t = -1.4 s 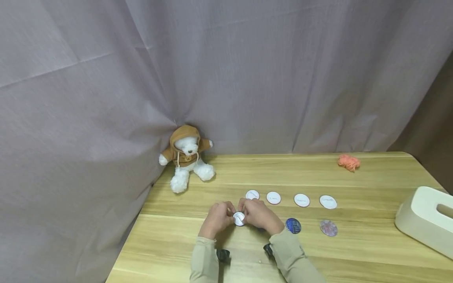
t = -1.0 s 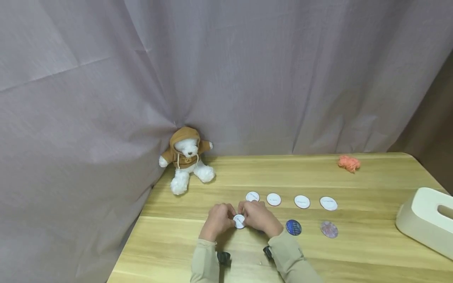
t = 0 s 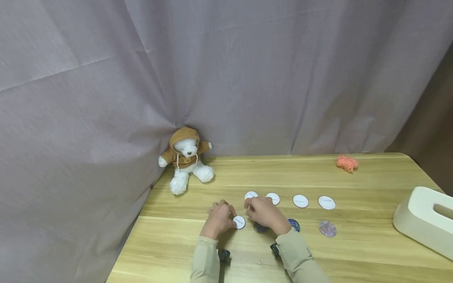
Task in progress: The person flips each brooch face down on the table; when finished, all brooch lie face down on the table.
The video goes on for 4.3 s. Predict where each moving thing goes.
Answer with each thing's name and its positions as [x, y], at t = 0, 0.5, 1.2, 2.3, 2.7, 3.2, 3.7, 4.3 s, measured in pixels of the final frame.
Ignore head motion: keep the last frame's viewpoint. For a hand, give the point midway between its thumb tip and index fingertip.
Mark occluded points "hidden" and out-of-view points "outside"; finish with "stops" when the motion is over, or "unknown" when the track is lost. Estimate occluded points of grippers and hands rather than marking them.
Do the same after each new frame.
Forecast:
dark blue and yellow round brooch with white back: [260, 228] [260, 228] [261, 227] [259, 219] [260, 218] [262, 218] [262, 219] hidden
left hand: [244, 222] [250, 215] [262, 227] [264, 219] [264, 216] [264, 215] [265, 217] [273, 213]
right hand: [254, 210] [264, 211] [274, 226] [272, 219] [273, 216] [273, 217] [275, 216] [283, 213]

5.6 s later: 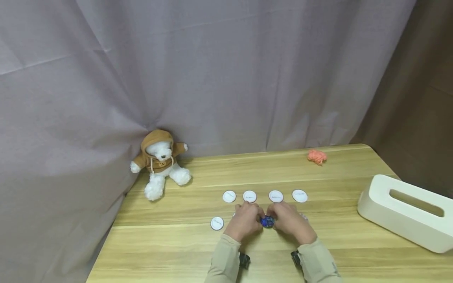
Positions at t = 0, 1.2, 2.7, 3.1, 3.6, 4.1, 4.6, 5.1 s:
bright blue round brooch with white back: [268, 222] [266, 214] hidden hidden [263, 213] stops
left hand: [268, 222] [269, 210] [276, 212] [291, 214] [303, 220] stops
right hand: [280, 222] [278, 212] [284, 209] [295, 210] [303, 217] [305, 219] [312, 223] [310, 219]

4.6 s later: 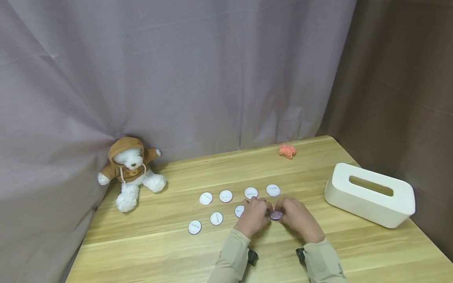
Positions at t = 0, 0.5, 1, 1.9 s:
pink-purple round brooch with white back: [276, 215] [274, 211] [268, 210] [266, 211]
left hand: [277, 215] [276, 212] [271, 207] [267, 209]
right hand: [285, 215] [283, 212] [279, 207] [277, 209]

